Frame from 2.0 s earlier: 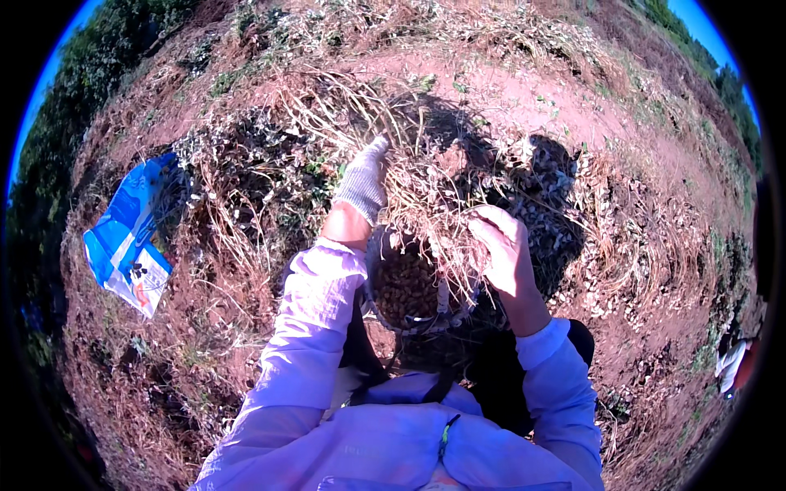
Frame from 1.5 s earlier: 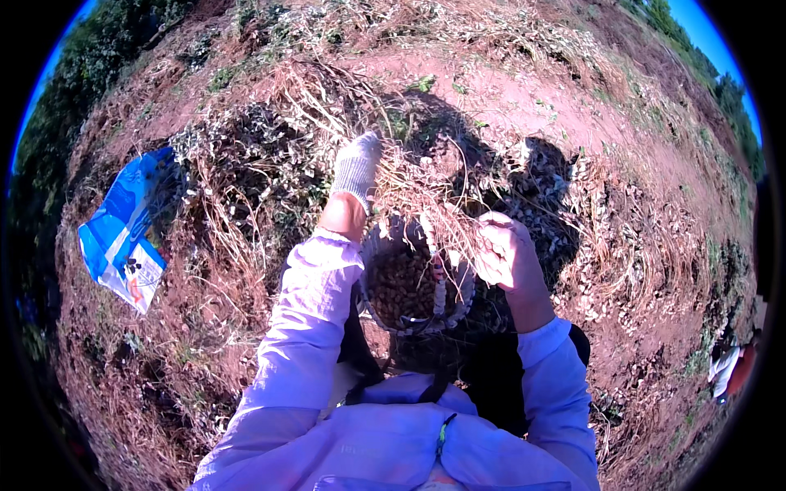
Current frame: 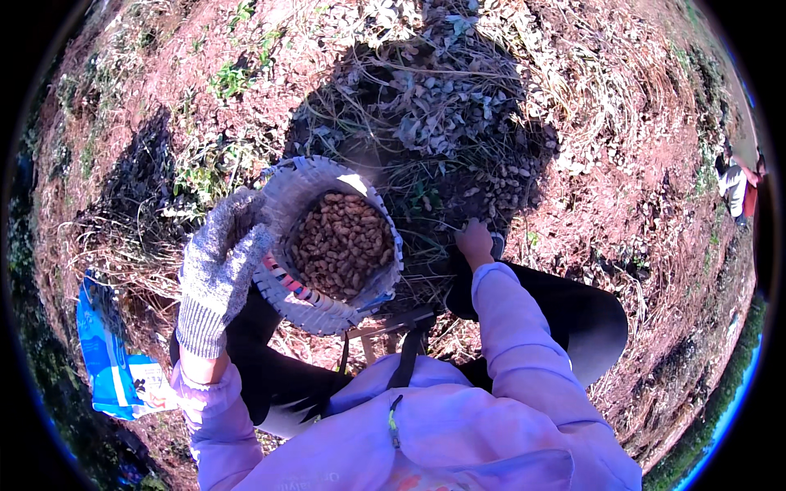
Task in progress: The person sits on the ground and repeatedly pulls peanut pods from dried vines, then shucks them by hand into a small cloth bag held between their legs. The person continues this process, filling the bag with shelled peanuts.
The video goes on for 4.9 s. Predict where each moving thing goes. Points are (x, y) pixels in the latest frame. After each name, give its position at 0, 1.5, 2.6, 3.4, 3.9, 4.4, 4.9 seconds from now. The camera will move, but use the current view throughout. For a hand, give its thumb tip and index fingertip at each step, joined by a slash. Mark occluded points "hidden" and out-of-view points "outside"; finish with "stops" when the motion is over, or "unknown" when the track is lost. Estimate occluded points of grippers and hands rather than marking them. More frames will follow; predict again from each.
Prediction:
left hand: (257, 232)/(254, 199) (279, 244)/(272, 210) (286, 225)/(270, 192) (269, 214)/(254, 182) (268, 243)/(250, 208) (289, 278)/(274, 237) (295, 264)/(280, 227)
right hand: (460, 232)/(469, 225) (436, 206)/(443, 204) (454, 233)/(454, 232) (448, 189)/(450, 185) (486, 132)/(496, 123) (481, 171)/(507, 153) (514, 166)/(521, 164)

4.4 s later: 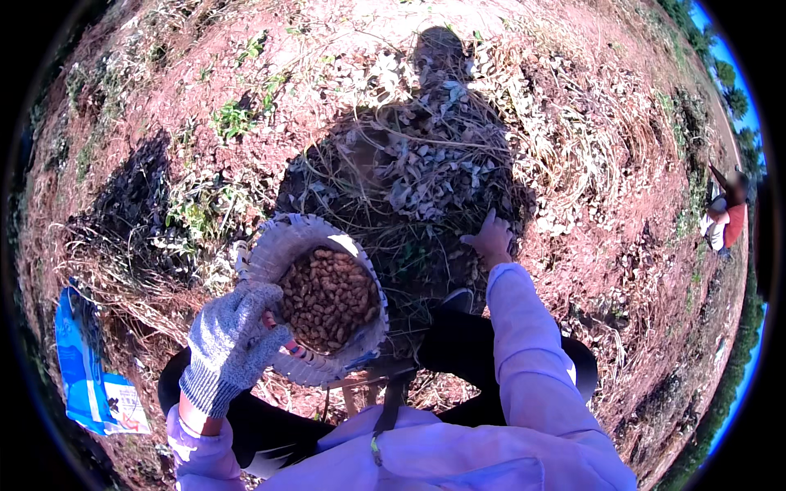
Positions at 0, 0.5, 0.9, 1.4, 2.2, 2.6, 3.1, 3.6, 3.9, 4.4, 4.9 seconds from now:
leafy peanut vine bunch with pods: (555, 160) (555, 160) (555, 160) (578, 134) (477, 196) (471, 187) (481, 175) (474, 179) (470, 176) hidden (466, 327)
left hand: (287, 334)/(276, 296) (293, 322)/(281, 287) (292, 315)/(280, 278) (297, 320)/(281, 283) (302, 336)/(287, 297) (301, 332)/(287, 290) (305, 332)/(291, 286) (302, 333)/(287, 293) (301, 323)/(281, 281) (324, 283)/(344, 250) (488, 250)/(504, 200)
right hand: (466, 233)/(492, 216) (497, 228)/(505, 226) (534, 189)/(541, 192) (575, 157)/(585, 162) (486, 251)/(500, 233) (456, 234)/(499, 202) (478, 226)/(496, 197) (471, 228)/(497, 202) (472, 232)/(507, 198) (637, 242)/(613, 214) (468, 331)/(470, 293)

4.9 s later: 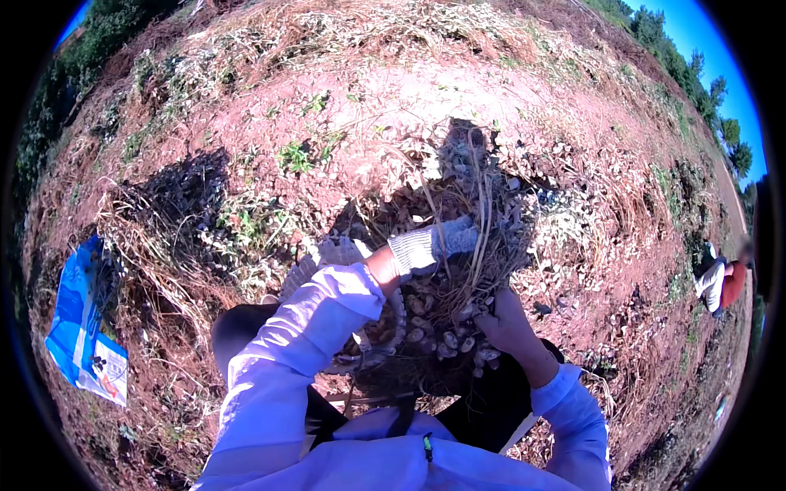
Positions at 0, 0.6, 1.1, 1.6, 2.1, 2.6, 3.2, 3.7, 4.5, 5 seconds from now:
leafy peanut vine bunch with pods: (473, 252) (444, 218) (313, 160) (152, 146) (269, 200) (313, 175) (305, 210) (272, 212) (221, 234) (233, 249)
left hand: (485, 248)/(497, 228) (462, 211)/(467, 214) (228, 138)/(232, 138) (128, 156)/(139, 152) (237, 175)/(255, 169) (285, 193)/(302, 190) (320, 233)/(330, 220) (278, 220)/(290, 217) (226, 244)/(229, 237) (211, 237)/(220, 228)
right hand: (471, 313)/(473, 289) (497, 271)/(497, 252) (586, 242)/(589, 241) (540, 288)/(542, 288) (373, 262)/(381, 187) (393, 233)/(386, 216) (369, 268)/(366, 252) (341, 277)/(352, 254) (373, 248)/(378, 257) (432, 227)/(430, 228)

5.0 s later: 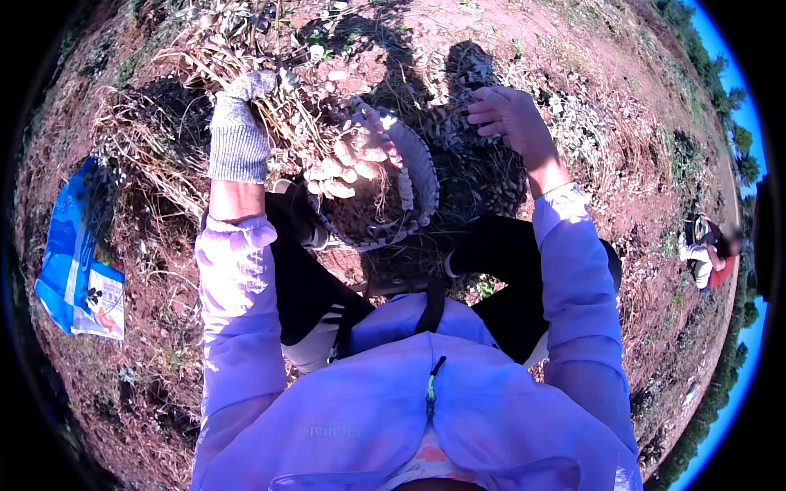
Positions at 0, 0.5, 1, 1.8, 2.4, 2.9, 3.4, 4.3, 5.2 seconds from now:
leafy peanut vine bunch with pods: (270, 98) (281, 85) (296, 93) (302, 91) (284, 81) (286, 80) (306, 73) (329, 82) (295, 89)
left hand: (251, 80)/(262, 71) (269, 82)/(278, 75) (273, 83)/(282, 76) (264, 77)/(277, 69) (264, 82)/(271, 71) (256, 74)/(272, 67) (280, 80)/(288, 66) (317, 90)/(327, 83) (274, 106)/(281, 108)
right hand: (484, 88)/(476, 96) (454, 86)/(446, 90) (456, 126)/(467, 129) (461, 234)/(460, 227) (466, 182)/(473, 184) (494, 153)/(495, 145) (401, 95)/(392, 67) (381, 89)/(384, 93) (445, 65)/(455, 81)

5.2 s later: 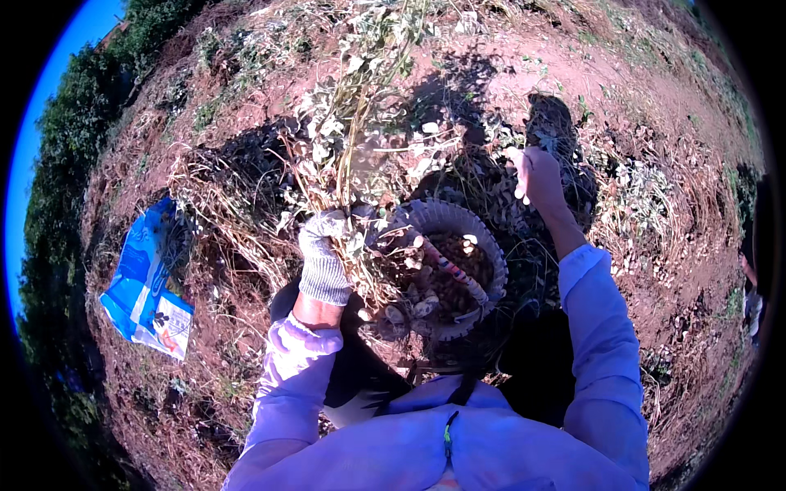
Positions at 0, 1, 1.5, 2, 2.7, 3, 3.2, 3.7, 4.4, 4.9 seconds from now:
leafy peanut vine bunch with pods: (350, 203) (346, 202) (304, 203) (331, 196) (333, 195) (343, 199) (345, 200) (330, 196) (333, 202) (331, 203)
left hand: (331, 218)/(337, 221) (324, 219)/(345, 203) (296, 221)/(310, 192) (320, 225)/(343, 211) (325, 219)/(349, 206) (328, 220)/(354, 207) (331, 218)/(360, 206) (320, 214)/(350, 200) (320, 213)/(351, 199) (324, 220)/(354, 209)
right hand: (504, 158)/(515, 173) (422, 236)/(425, 231) (468, 207)/(478, 208) (432, 239)/(413, 208) (461, 212)/(457, 199) (434, 243)/(412, 222) (433, 234)/(416, 219) (461, 198)/(460, 205) (416, 265)/(423, 207) (412, 273)/(410, 254)

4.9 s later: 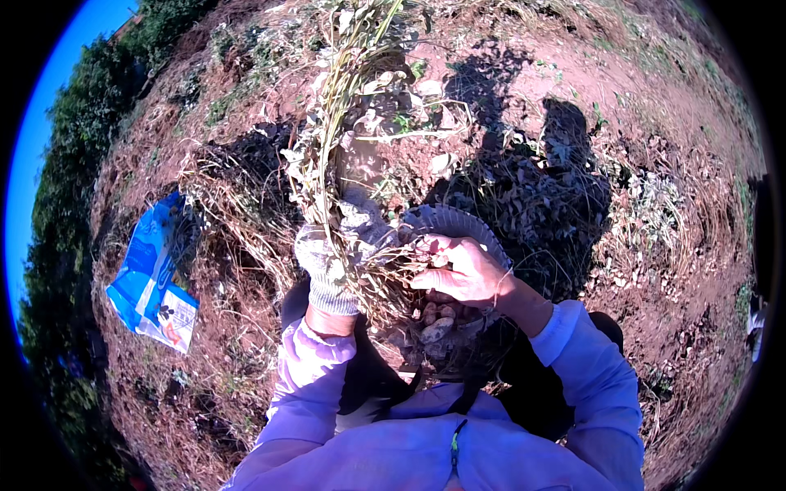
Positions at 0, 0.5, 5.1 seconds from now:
leafy peanut vine bunch with pods: (334, 209) (342, 199) (338, 191)
left hand: (326, 225)/(357, 215) (335, 216)/(355, 208) (338, 191)/(343, 185)
right hand: (414, 283)/(414, 262) (421, 247)/(423, 240) (464, 192)/(458, 209)

